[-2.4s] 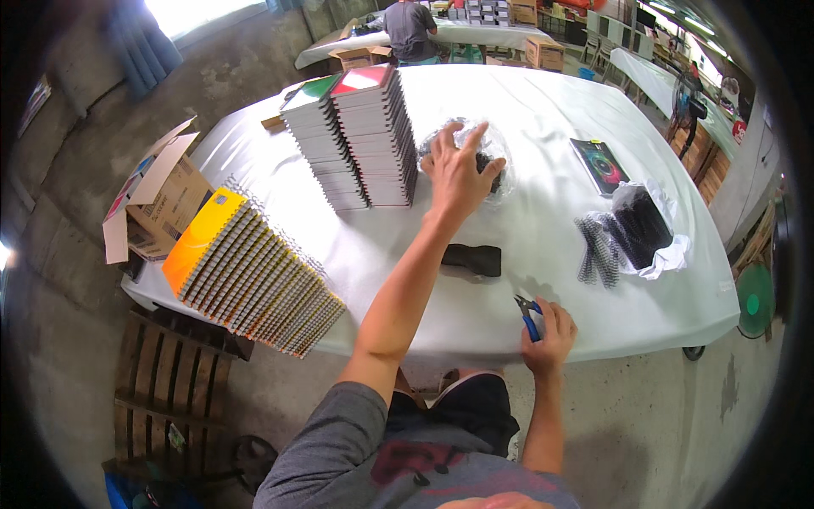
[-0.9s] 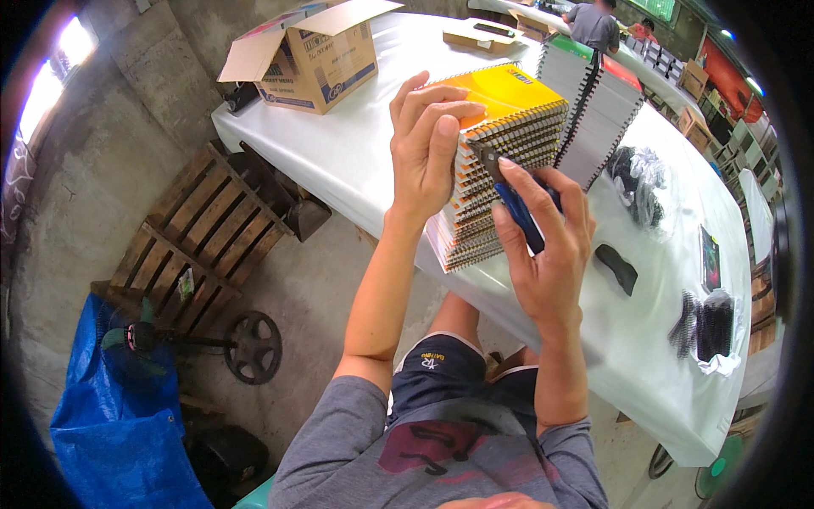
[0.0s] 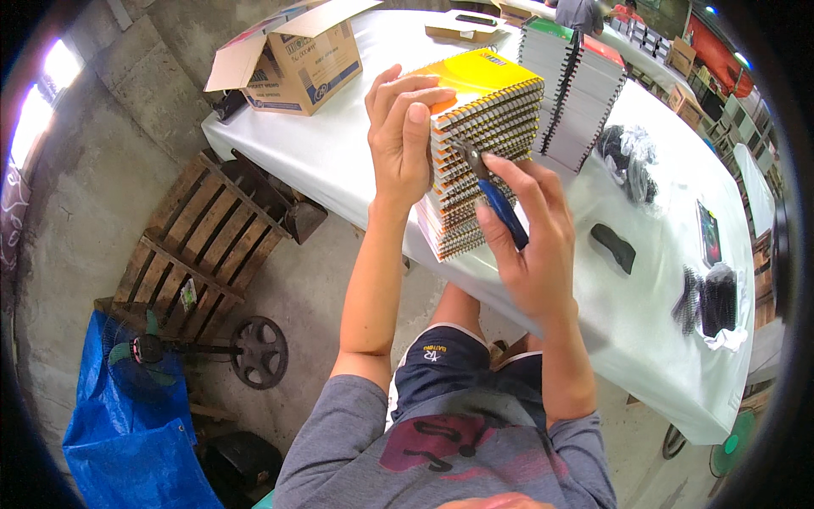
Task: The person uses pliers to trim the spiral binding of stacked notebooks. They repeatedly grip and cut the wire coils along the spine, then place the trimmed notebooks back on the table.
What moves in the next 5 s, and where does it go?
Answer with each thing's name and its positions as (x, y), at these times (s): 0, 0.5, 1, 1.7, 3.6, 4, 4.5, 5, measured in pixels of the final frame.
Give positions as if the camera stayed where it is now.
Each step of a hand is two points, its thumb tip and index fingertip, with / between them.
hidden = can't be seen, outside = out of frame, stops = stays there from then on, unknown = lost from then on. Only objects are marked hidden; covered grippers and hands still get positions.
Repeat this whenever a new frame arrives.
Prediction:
blue-handled cutting pliers: (492, 193) (489, 192) (490, 197) (475, 199) (476, 209) stops
right hand: (484, 207)/(491, 163) (479, 204)/(480, 165) (482, 214)/(489, 168) (484, 211)/(471, 189) (472, 224)/(469, 187) (473, 225)/(472, 188) (469, 235)/(471, 193) (480, 226)/(472, 200)

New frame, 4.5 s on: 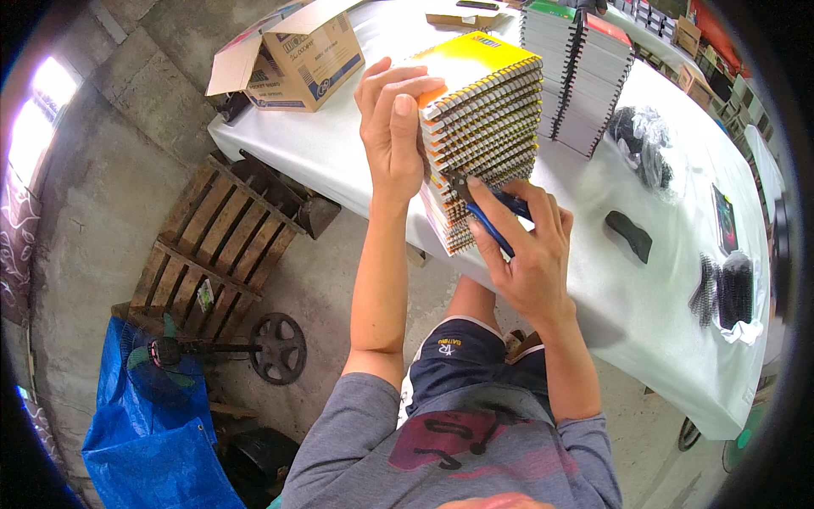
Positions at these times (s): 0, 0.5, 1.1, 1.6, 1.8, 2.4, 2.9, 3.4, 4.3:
blue-handled cutting pliers: (485, 205) (481, 203) (484, 207) (479, 206) (486, 212) (485, 223) (487, 224) (479, 228) (479, 229)
right hand: (475, 230)/(475, 186) (485, 220)/(477, 193) (477, 232)/(477, 191) (485, 222)/(479, 197) (486, 232)/(484, 192) (481, 239)/(479, 200) (480, 241)/(483, 201) (471, 247)/(474, 205) (473, 248)/(475, 209)

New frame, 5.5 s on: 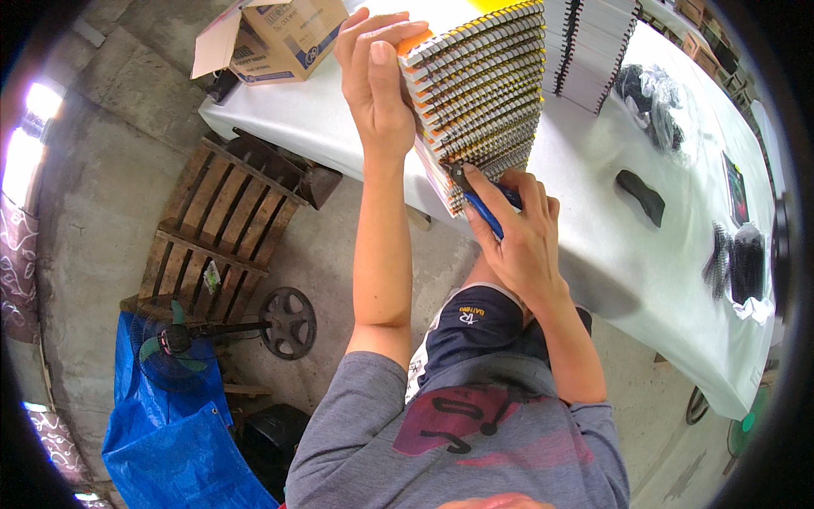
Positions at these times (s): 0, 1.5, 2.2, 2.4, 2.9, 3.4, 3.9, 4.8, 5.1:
blue-handled cutting pliers: (478, 195) (484, 206) (489, 206) (485, 203) (481, 211) (487, 212) (479, 198) (470, 214) (484, 212)
left hand: (373, 49)/(420, 24) (372, 50)/(418, 23) (370, 49)/(417, 24) (369, 49)/(415, 21) (366, 47)/(415, 17) (361, 48)/(408, 19) stops
right hand: (472, 213)/(472, 172) (475, 216)/(472, 183) (481, 225)/(485, 186) (477, 221)/(479, 182) (470, 219)/(470, 185) (476, 224)/(480, 189) (473, 219)/(470, 185) (471, 216)/(461, 201) (474, 224)/(482, 189)

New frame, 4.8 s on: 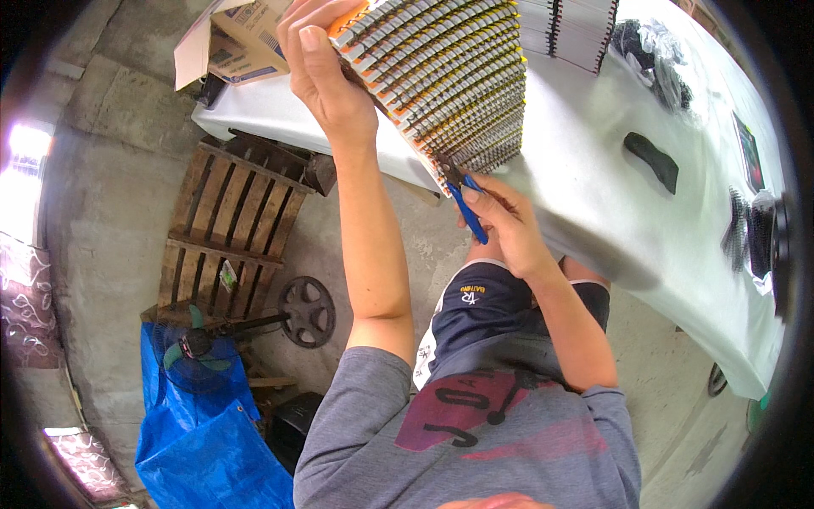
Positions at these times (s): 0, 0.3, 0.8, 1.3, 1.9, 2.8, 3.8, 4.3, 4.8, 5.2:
blue-handled cutting pliers: (464, 193) (478, 190) (476, 181) (474, 184) (470, 188) (557, 259) (471, 184) (469, 196) (470, 190) (473, 196)
right hand: (464, 196)/(454, 179) (468, 204)/(474, 165) (473, 203)/(470, 163) (473, 205)/(466, 168) (466, 203)/(461, 185) (558, 269)/(557, 255) (472, 209)/(460, 174) (462, 210)/(454, 179) (468, 211)/(459, 173) (468, 216)/(459, 179)

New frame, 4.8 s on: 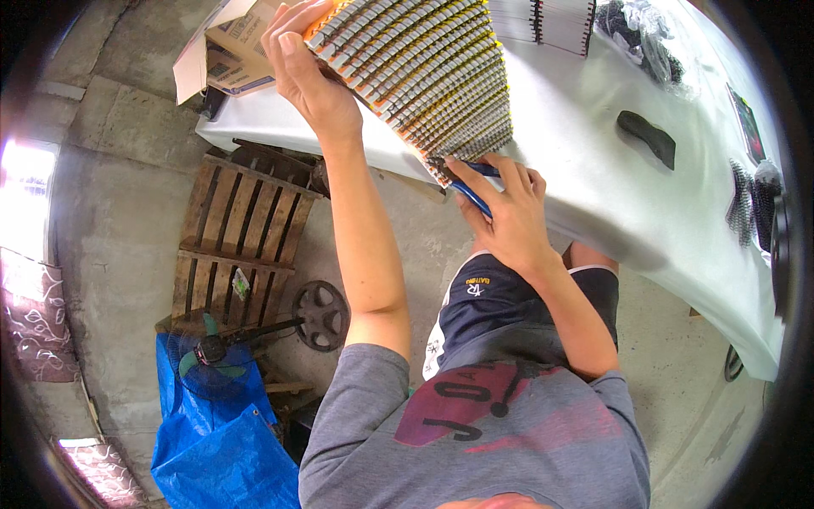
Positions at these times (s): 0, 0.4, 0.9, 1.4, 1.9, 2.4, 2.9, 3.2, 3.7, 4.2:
blue-handled cutting pliers: (463, 179) (467, 186) (465, 190) (471, 190) (464, 189) (463, 196) (463, 190) (462, 194) stops
left hand: (271, 44)/(323, 3) (269, 45)/(320, 1) (262, 47)/(307, 6) (261, 46)/(302, 6) (262, 48)/(304, 7) (260, 46)/(296, 8) (262, 47)/(300, 10) (259, 46)/(300, 7) (272, 44)/(316, 5) (266, 45)/(308, 6)
right hand: (464, 201)/(451, 164) (464, 206)/(452, 170) (461, 206)/(448, 169) (462, 198)/(456, 164) (462, 206)/(453, 172) (458, 201)/(447, 177) (463, 208)/(455, 175) (459, 210)/(450, 176) (459, 207)/(450, 181) (468, 212)/(459, 178)

